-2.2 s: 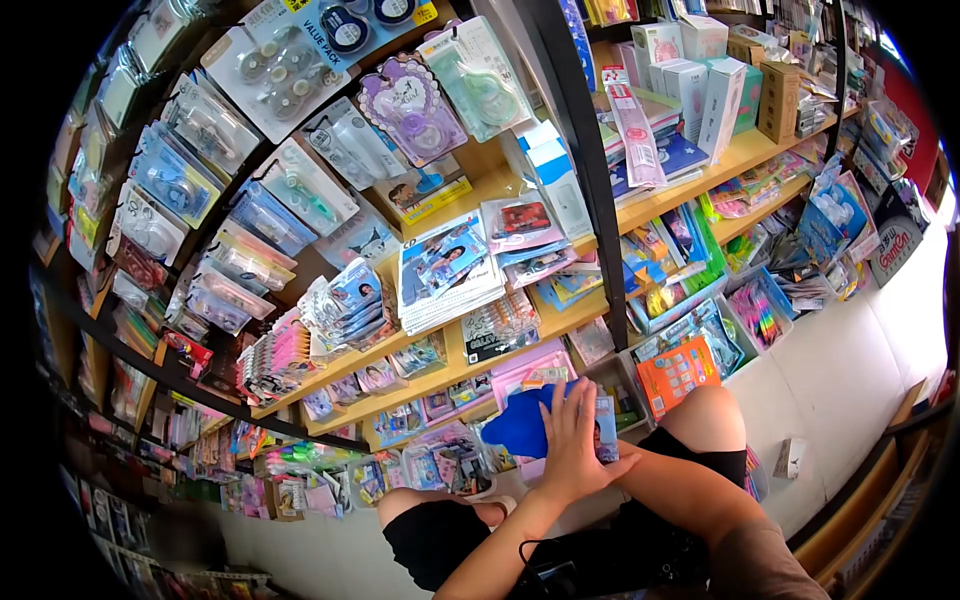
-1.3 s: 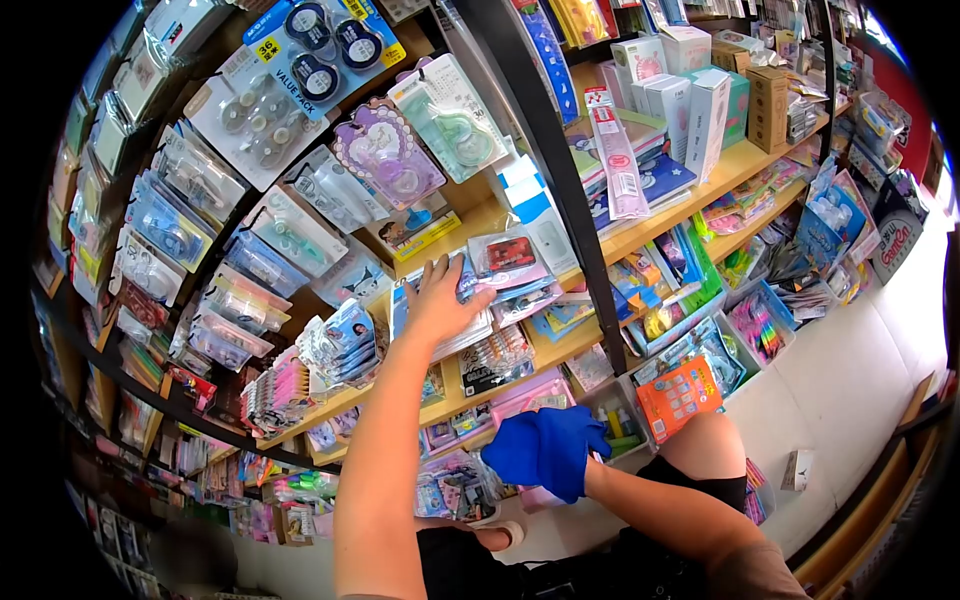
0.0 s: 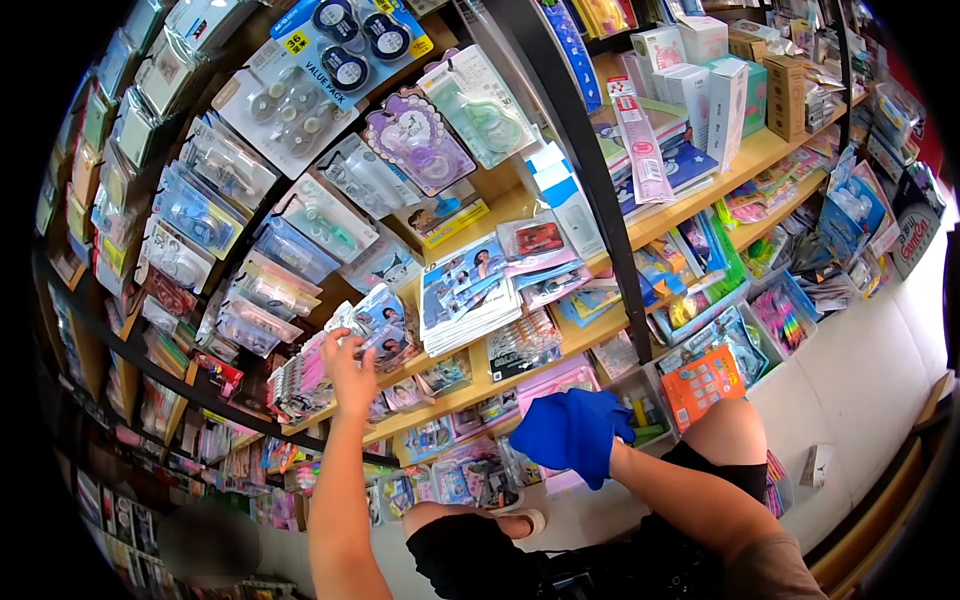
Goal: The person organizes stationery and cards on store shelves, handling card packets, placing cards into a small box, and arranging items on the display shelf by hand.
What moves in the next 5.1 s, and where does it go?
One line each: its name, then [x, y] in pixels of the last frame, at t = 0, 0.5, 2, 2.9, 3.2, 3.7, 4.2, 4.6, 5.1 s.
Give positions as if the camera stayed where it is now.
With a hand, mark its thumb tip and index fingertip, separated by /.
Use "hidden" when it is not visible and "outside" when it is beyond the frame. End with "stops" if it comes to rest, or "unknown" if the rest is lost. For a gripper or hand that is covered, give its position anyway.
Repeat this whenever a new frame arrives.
blue cleaning cloth: [571, 432] [575, 422] [605, 428] [597, 429] [596, 425] stops
blue photo card packet: [379, 312] [515, 412] [570, 441] [411, 299] [486, 261] [469, 265] stops
left hand: [370, 353]/[361, 344] [507, 418]/[500, 409] [573, 425]/[581, 411] [420, 313]/[409, 284] [504, 277]/[480, 244] [395, 359]/[379, 345] [371, 330]/[369, 307] [370, 336]/[354, 322] [351, 331]/[342, 330]
right hand: [543, 438]/[548, 437] [531, 442]/[527, 441] [574, 407]/[567, 414] [572, 440]/[576, 439] [566, 436]/[567, 429] [565, 440]/[567, 440] [572, 442]/[573, 439] [570, 445]/[571, 438] [564, 433]/[566, 428]

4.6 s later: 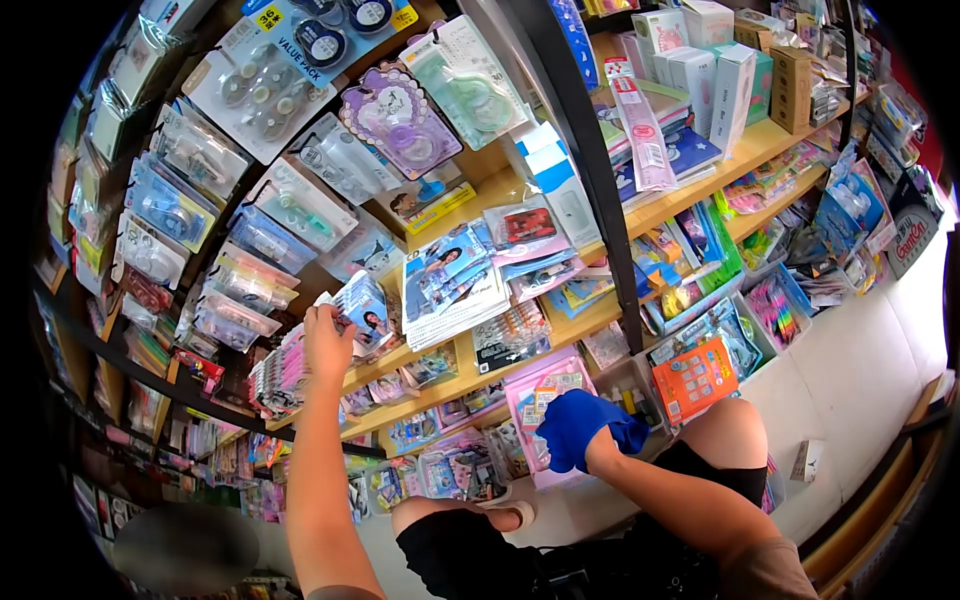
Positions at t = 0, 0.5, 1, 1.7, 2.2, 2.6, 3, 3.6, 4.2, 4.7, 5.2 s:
blue photo card packet: [365, 306] [344, 316] [527, 409] [547, 426] [539, 427] [557, 441] [518, 440] [475, 241] [456, 244] stops
blue photo card packet: hidden hidden [364, 310] [364, 310] [364, 310] [364, 310] [364, 310] [364, 310] [364, 310] [344, 323] [448, 399]
left hand: [350, 330]/[333, 316] [329, 326]/[320, 325] [500, 428]/[526, 407] [556, 429]/[550, 398] [533, 420]/[501, 395] [551, 434]/[562, 404] [476, 429]/[511, 398] [484, 246]/[457, 211] [350, 334]/[338, 315] [335, 327]/[326, 323] [523, 438]/[560, 413]
right hand: [561, 443]/[562, 436] [556, 433]/[557, 427] [528, 448]/[524, 439] [569, 400]/[573, 401] [541, 425]/[533, 411] [570, 398]/[569, 400] [574, 390]/[570, 396] [566, 402]/[562, 397] [562, 401]/[555, 401] [550, 433]/[551, 419] [543, 456]/[546, 451]

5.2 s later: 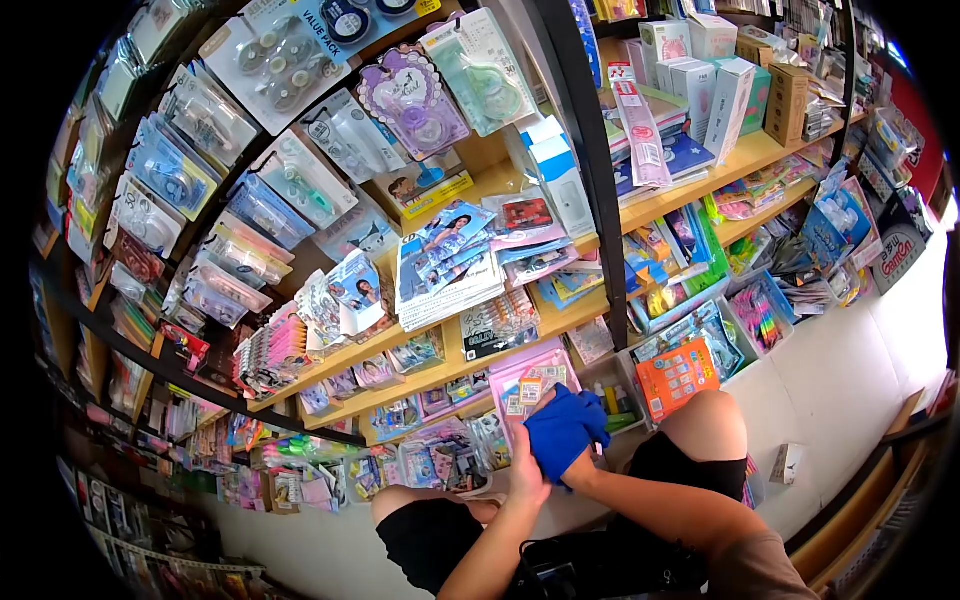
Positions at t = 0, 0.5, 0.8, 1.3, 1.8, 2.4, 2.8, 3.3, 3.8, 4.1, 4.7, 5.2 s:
blue cleaning cloth: [566, 429] [581, 406] [570, 419] [570, 418] [570, 427] [567, 420] [565, 423] [563, 414] [557, 430] [571, 413] [559, 427] [554, 434]
blue photo card packet: [441, 378] [545, 444] [524, 431] [587, 426] [525, 418] [411, 266] [406, 280] stops
blue photo card packet: [357, 283] [357, 283] [357, 283] [357, 283] [357, 283] [357, 283] [357, 283] [343, 286] [461, 392] [540, 450] [514, 416] [505, 419]
left hand: [514, 420]/[550, 397] [547, 435]/[539, 401] [510, 422]/[483, 397] [613, 455]/[566, 390] [563, 447]/[508, 363] [436, 295]/[396, 241] [351, 296]/[339, 276] [336, 302]/[325, 295] [508, 428]/[525, 402] [542, 436]/[535, 400] [536, 430]/[495, 402] [517, 427]/[481, 403]
right hand: [531, 441]/[534, 436] [556, 398]/[557, 399] [540, 397]/[522, 402] [565, 413]/[548, 392] [531, 422]/[524, 418] [535, 440]/[543, 426] [532, 438]/[540, 428] [534, 422]/[536, 419] [523, 447]/[527, 440] [543, 407]/[544, 402] [527, 415]/[506, 411] [516, 448]/[516, 441]

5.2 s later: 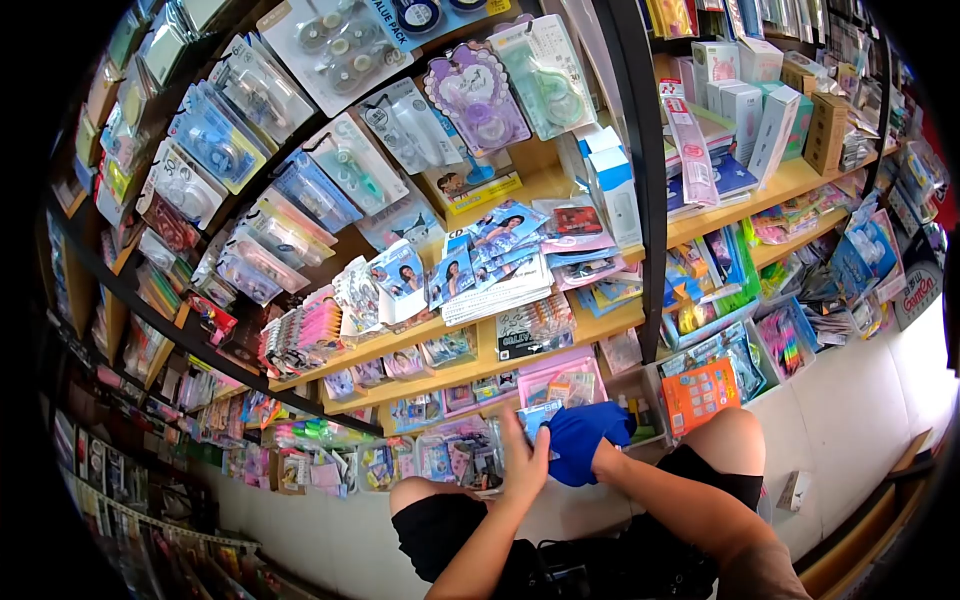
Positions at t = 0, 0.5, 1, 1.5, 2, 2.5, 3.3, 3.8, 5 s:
blue cleaning cloth: [585, 438] [594, 419] [589, 417] [595, 413] [590, 416] [582, 415] [596, 423] [580, 434] [580, 450]
blue photo card packet: [540, 420] [540, 426] [424, 282] [456, 258] stops
blue photo card packet: [399, 270] [399, 270] [399, 270] [399, 270] [399, 270] [371, 287] [560, 466] [488, 442] [529, 422]
left hand: [550, 429]/[516, 402] [535, 435]/[524, 422] [418, 293]/[408, 281] [439, 263]/[420, 264] [392, 291]/[381, 266] [369, 301]/[357, 298] [564, 452]/[564, 427] [489, 436]/[517, 421] [529, 431]/[529, 431]
right hand: [548, 449]/[547, 443] [564, 428]/[569, 421] [575, 431]/[585, 426] [574, 416]/[583, 422] [568, 419]/[578, 424] [560, 420]/[569, 419] [575, 417]/[575, 413] [567, 408]/[564, 418] [549, 458]/[544, 452]

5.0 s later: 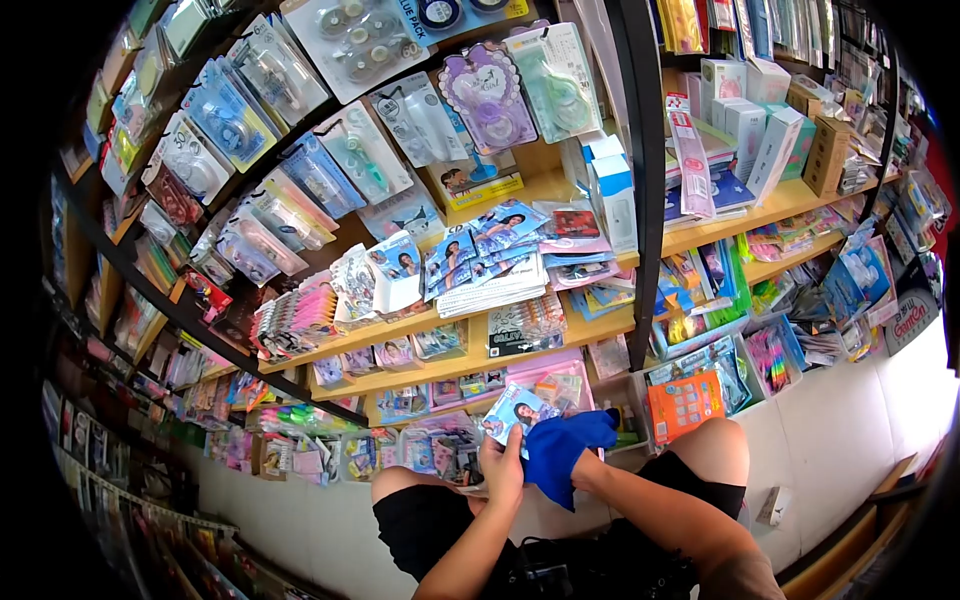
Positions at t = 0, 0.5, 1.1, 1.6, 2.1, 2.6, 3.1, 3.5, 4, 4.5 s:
blue cleaning cloth: [564, 449] [566, 455] [564, 461] [566, 457] [566, 455] [558, 432] [568, 446] [579, 431] [562, 448] [566, 429]
blue photo card packet: [516, 417] [521, 415] [461, 231] [502, 220] stops
blue photo card packet: [398, 258] [398, 258] [398, 258] [398, 258] [398, 258] [377, 289] [475, 396] [535, 453] [530, 456] [531, 439]
left hand: [515, 426]/[515, 426] [517, 427]/[515, 424] [444, 223]/[431, 227] [444, 219]/[425, 217] [391, 271]/[384, 248] [380, 311]/[365, 302] [527, 443]/[534, 426] [537, 460]/[528, 434] [531, 457]/[508, 429] [534, 452]/[532, 451]
right hand: [533, 455]/[529, 448] [533, 464]/[531, 463] [544, 483]/[545, 477] [549, 477]/[548, 472] [542, 469]/[541, 464] [543, 430]/[542, 427] [532, 453]/[536, 448] [554, 423]/[563, 422] [530, 442]/[519, 433] [541, 427]/[538, 408]

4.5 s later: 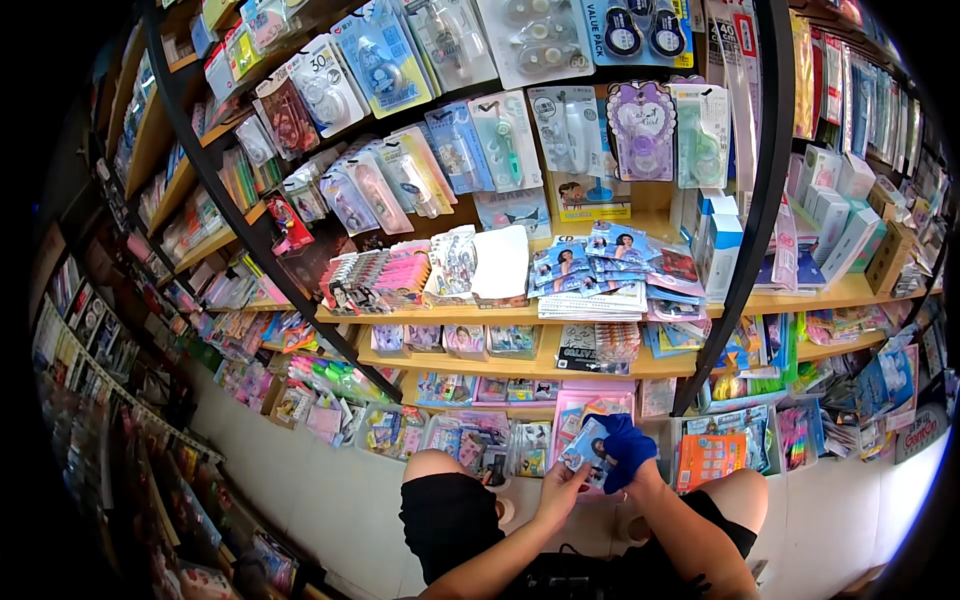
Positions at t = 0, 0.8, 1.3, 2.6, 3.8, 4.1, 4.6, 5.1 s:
blue cleaning cloth: [626, 449] [627, 446] [624, 454] [621, 473] [602, 481] stops
small white display box: [501, 265] [501, 265] [501, 265] [522, 401] [575, 435] [656, 432] [792, 549] [785, 581]
left hand: [586, 465]/[583, 463] [555, 455]/[552, 447] [518, 324]/[495, 300] [526, 442]/[518, 438] [556, 469]/[552, 459] [608, 479]/[612, 447] [556, 484]/[558, 463] [526, 502]/[528, 490]
right hand: [607, 441]/[609, 423] [600, 467]/[606, 442] [605, 462]/[607, 455] [607, 474]/[611, 471] [616, 449]/[617, 436] [684, 449]/[679, 443] [776, 563]/[790, 563] [776, 597]/[791, 592]

